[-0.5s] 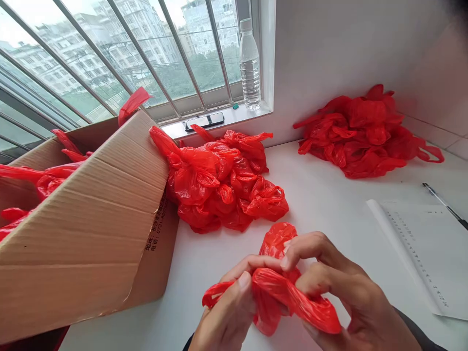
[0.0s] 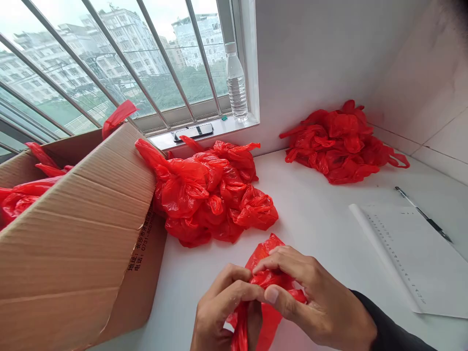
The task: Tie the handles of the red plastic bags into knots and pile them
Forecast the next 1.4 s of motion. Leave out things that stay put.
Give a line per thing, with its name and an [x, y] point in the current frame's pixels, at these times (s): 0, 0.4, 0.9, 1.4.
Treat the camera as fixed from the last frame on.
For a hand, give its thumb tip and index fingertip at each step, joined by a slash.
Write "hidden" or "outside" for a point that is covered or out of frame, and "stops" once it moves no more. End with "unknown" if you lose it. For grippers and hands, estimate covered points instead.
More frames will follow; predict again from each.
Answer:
red plastic bag: [267, 288] [267, 299] [270, 303] [273, 297]
left hand: [261, 295]/[275, 305] [255, 283]/[262, 268] [251, 282]/[264, 287] [244, 287]/[246, 250]
right hand: [262, 299]/[255, 280] [274, 284]/[268, 283] [268, 281]/[252, 256] [274, 257]/[272, 268]

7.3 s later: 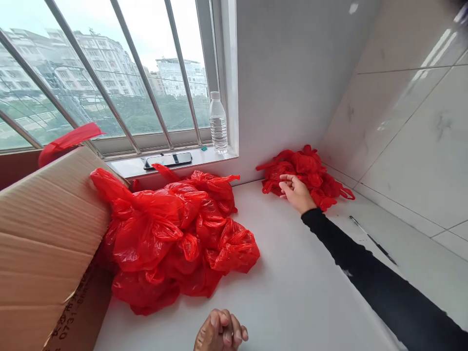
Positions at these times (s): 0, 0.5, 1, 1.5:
red plastic bag: hidden [290, 176] [281, 231] [270, 346]
right hand: [278, 182]/[279, 179] [277, 166]/[280, 163] [293, 217]/[296, 216] [294, 309]/[295, 315]

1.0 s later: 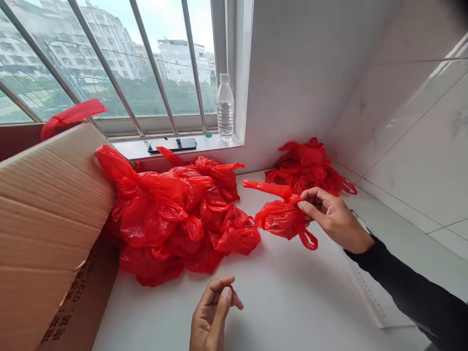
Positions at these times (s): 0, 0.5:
red plastic bag: [284, 216] [269, 317]
left hand: [232, 291]/[234, 283] [239, 328]/[243, 325]
right hand: [297, 203]/[299, 203] [292, 287]/[293, 292]

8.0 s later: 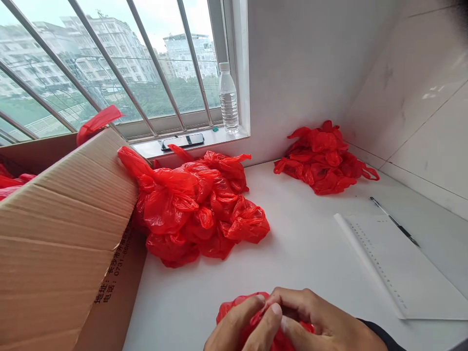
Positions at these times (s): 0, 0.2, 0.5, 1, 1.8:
red plastic bag: [252, 320] [265, 322] [267, 320] [262, 312] [263, 306]
right hand: [273, 318]/[260, 322] [274, 301]/[275, 317] [280, 297]/[288, 315] [302, 271]/[300, 292] [279, 280]/[273, 288]

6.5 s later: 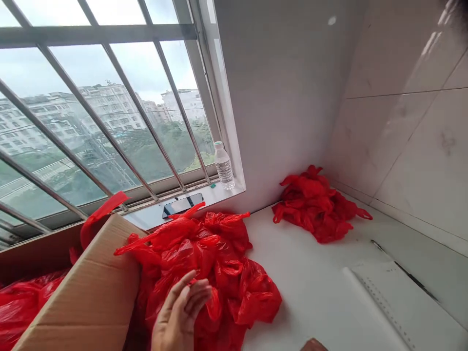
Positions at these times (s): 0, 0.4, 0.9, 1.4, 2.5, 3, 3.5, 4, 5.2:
red plastic bag: [291, 213] [291, 213] [291, 214] [315, 332] outside outside outside outside outside

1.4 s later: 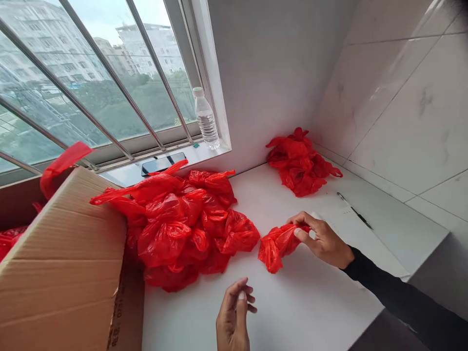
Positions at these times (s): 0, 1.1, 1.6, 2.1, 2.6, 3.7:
red plastic bag: [278, 245] [274, 286] [270, 284] [263, 281] [264, 295] [255, 297]
left hand: [242, 290]/[248, 281] [258, 302]/[260, 288] [247, 304]/[243, 302] [247, 307]/[237, 298] [246, 297]/[237, 299] [233, 307]/[227, 287]
right hand: [296, 228]/[293, 231] [291, 281]/[285, 278] [308, 270]/[308, 246] [273, 317]/[271, 324] [279, 288]/[271, 273] unknown

